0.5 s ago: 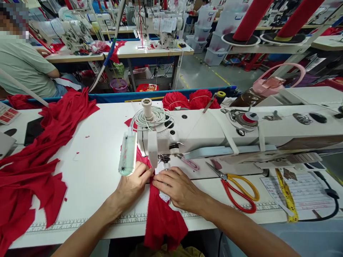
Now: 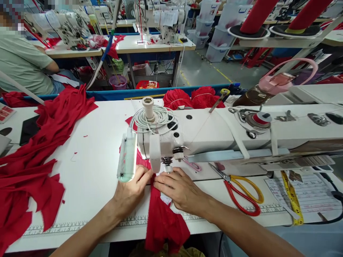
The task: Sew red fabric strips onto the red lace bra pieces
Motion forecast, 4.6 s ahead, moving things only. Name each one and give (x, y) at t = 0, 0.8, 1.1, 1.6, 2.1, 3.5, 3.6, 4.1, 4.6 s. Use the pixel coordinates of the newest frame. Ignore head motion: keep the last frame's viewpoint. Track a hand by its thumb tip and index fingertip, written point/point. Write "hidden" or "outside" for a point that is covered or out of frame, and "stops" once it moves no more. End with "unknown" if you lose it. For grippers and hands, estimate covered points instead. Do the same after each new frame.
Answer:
red lace bra piece with fabric strip: (161, 212) (161, 210) (160, 208) (160, 208) (159, 206) (135, 208) (135, 205) (136, 202) (129, 202)
right hand: (169, 189)/(153, 184) (172, 186)/(155, 179) (170, 185)/(155, 181) (170, 186)/(155, 182) (169, 180)/(158, 178) (169, 170)/(156, 168) (169, 170)/(157, 168) (168, 171)/(159, 172) (165, 173)/(152, 167)

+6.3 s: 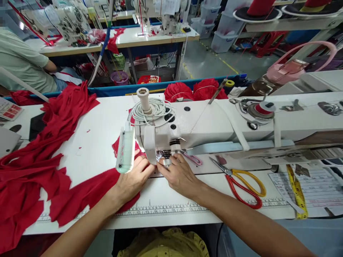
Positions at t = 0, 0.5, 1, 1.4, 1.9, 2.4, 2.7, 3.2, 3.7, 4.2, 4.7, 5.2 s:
red lace bra piece with fabric strip: (111, 183) (112, 183) (121, 189) (120, 182) (129, 177) (134, 197) (143, 199) (139, 197) (119, 191) stops
left hand: (144, 166)/(151, 168) (143, 165)/(152, 165) (122, 144)/(123, 140) (125, 198)/(127, 188) (128, 175)/(131, 169) (152, 237)/(149, 223) (139, 192)/(146, 185) (139, 179)/(149, 173) (145, 179)/(150, 170) (145, 177)/(150, 166) (147, 176)/(149, 167) (149, 174)/(151, 164)
right hand: (165, 167)/(158, 167) (168, 167)/(160, 169) (171, 168)/(155, 163) (165, 168)/(156, 167) (141, 173)/(140, 180) (177, 178)/(170, 171) (169, 194)/(157, 191) (167, 175)/(154, 174) (163, 160)/(157, 162) (165, 161)/(156, 164) (164, 177)/(154, 173) (164, 174)/(157, 175)

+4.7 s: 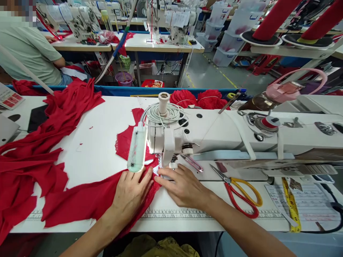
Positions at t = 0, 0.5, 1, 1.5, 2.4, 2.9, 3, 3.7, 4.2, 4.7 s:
red lace bra piece with fabric strip: (118, 190) (119, 189) (119, 189) (119, 190) (119, 195) (119, 194) (119, 194) (139, 206) stops
right hand: (167, 180)/(156, 175) (167, 177)/(159, 178) (168, 178)/(159, 179) (172, 173)/(162, 170) (170, 174)/(163, 175) (173, 174)/(163, 173) (172, 174)/(163, 172) (166, 176)/(160, 177) (167, 176)/(161, 177) (173, 171)/(164, 169)

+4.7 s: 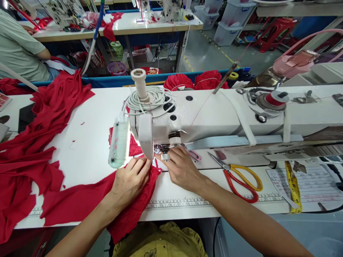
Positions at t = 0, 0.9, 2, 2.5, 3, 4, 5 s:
red lace bra piece with fabric strip: (134, 200) (129, 198) (123, 190) (116, 185) (117, 186) (125, 188) (123, 188)
left hand: (146, 168)/(151, 159) (140, 177)/(146, 165) (138, 176)/(148, 168) (146, 166)/(151, 159) (146, 165)/(150, 159) (134, 138)/(132, 131) unknown

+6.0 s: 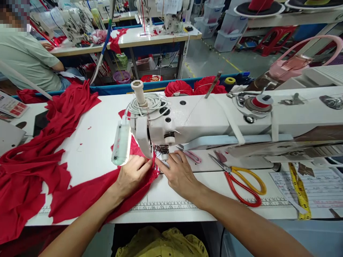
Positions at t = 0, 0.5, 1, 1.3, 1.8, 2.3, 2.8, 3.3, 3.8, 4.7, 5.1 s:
left hand: (150, 163)/(152, 164) (146, 166)/(152, 165) (149, 166)/(154, 166) (149, 165)/(153, 166) (148, 166)/(153, 166) (146, 165)/(152, 165) (149, 165)/(151, 165) (148, 163)/(152, 162) (144, 167)/(151, 163) stops
right hand: (167, 165)/(157, 160) (165, 166)/(159, 165) (169, 166)/(157, 159) (171, 164)/(159, 158) (172, 163)/(161, 161) (173, 164)/(161, 162) (175, 164)/(160, 158) (173, 165)/(159, 162) (173, 164)/(159, 162) (161, 172)/(156, 175) (162, 172)/(157, 176)

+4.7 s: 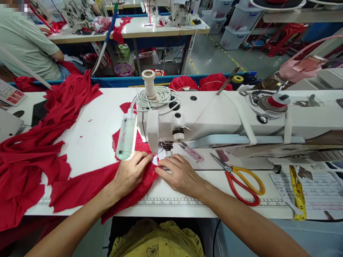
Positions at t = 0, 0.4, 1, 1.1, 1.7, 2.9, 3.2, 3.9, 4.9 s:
red lace bra piece with fabric strip: (118, 181) (118, 182) (120, 180) (120, 180) (121, 182) (127, 187) (125, 186) (127, 185) (120, 180)
left hand: (142, 161)/(154, 155) (143, 161)/(154, 156) (143, 159)/(153, 156) (144, 159)/(153, 156) (147, 163)/(152, 156) (144, 146)/(145, 150) (142, 146)/(140, 147) (142, 147)/(141, 149) (146, 160)/(153, 159)
right hand: (162, 168)/(157, 171) (163, 168)/(158, 171) (165, 168)/(158, 170) (166, 168)/(157, 167) (168, 162)/(160, 163) (167, 162)/(155, 158) (167, 162)/(155, 158) (168, 163)/(156, 160) (170, 163)/(158, 159)

